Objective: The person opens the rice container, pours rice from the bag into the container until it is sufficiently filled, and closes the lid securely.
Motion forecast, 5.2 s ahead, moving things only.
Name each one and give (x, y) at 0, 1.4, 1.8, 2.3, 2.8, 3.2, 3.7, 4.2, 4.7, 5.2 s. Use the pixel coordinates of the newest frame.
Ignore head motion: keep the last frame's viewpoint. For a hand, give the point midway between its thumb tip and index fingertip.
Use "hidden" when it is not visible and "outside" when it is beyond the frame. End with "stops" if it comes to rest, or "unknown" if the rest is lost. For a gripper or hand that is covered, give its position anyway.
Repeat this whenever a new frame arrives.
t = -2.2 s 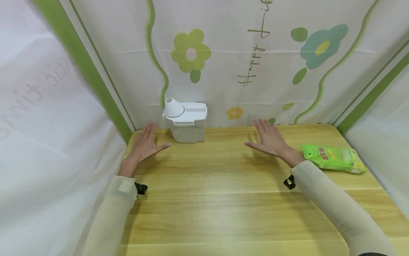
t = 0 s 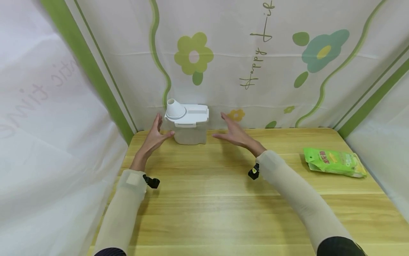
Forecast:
white lidded rice container with spout: (189, 123) (188, 123) (188, 123) (188, 123) (190, 124) (197, 126) (204, 129) (213, 132) (219, 135) (222, 137)
left hand: (164, 122) (171, 115) (172, 114) (173, 114) (175, 116) (181, 119) (188, 121) (198, 125) (204, 128) (207, 132)
right hand: (217, 123) (199, 114) (200, 113) (199, 113) (203, 113) (211, 116) (220, 118) (230, 121) (237, 125) (241, 127)

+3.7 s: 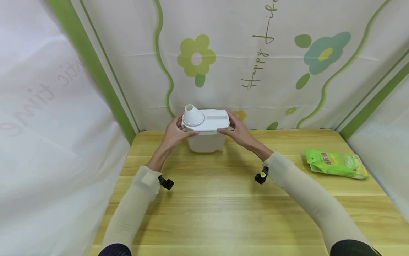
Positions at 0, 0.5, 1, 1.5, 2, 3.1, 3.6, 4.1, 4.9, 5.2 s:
white lidded rice container with spout: (206, 129) (215, 132) (221, 136) (224, 138) stops
left hand: (190, 122) (200, 126) (206, 129) (209, 132) (210, 135) (215, 132) stops
right hand: (222, 119) (232, 122) (239, 125) (242, 128) (243, 129) (248, 132) (248, 132) (248, 132) (252, 131) (253, 130)

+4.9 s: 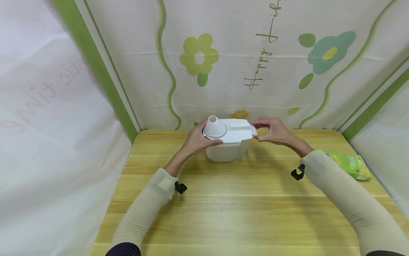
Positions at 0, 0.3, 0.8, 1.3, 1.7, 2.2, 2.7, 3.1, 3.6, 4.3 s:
left hand: (218, 132) (219, 132) (219, 132) (218, 131) (217, 130) (216, 130) (213, 126) (211, 126) (210, 125) (210, 123)
right hand: (254, 131) (255, 130) (255, 131) (252, 129) (245, 130) (243, 131) (246, 134) (247, 138) (247, 145) (244, 150)

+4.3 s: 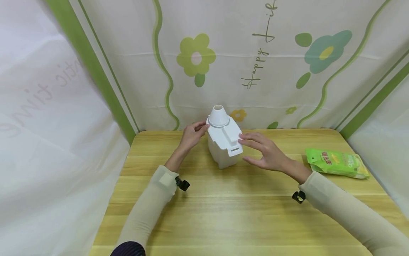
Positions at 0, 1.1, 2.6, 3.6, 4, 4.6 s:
left hand: (208, 123) (216, 129) stops
right hand: (242, 150) (238, 138) (240, 133) (237, 132) stops

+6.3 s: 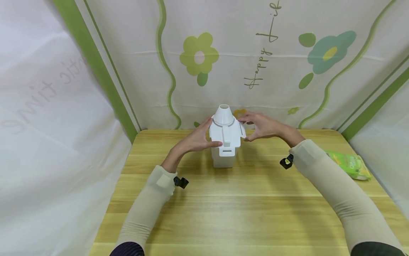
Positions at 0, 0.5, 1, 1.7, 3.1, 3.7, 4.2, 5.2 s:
left hand: (219, 130) (224, 128) (226, 130) (225, 131) (213, 132) (208, 129) (206, 126) (214, 128)
right hand: (242, 130) (238, 121) (228, 115) (224, 116) (238, 124) (242, 131) (244, 136) (248, 133)

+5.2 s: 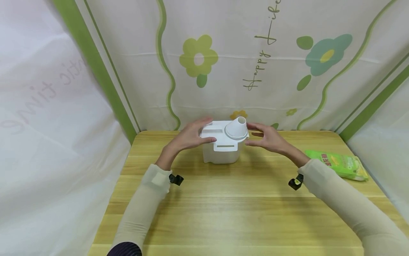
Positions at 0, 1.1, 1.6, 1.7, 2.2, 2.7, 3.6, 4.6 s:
right hand: (246, 134) (245, 134) (248, 134) (248, 134) (250, 134) (247, 130) (239, 130) (246, 140)

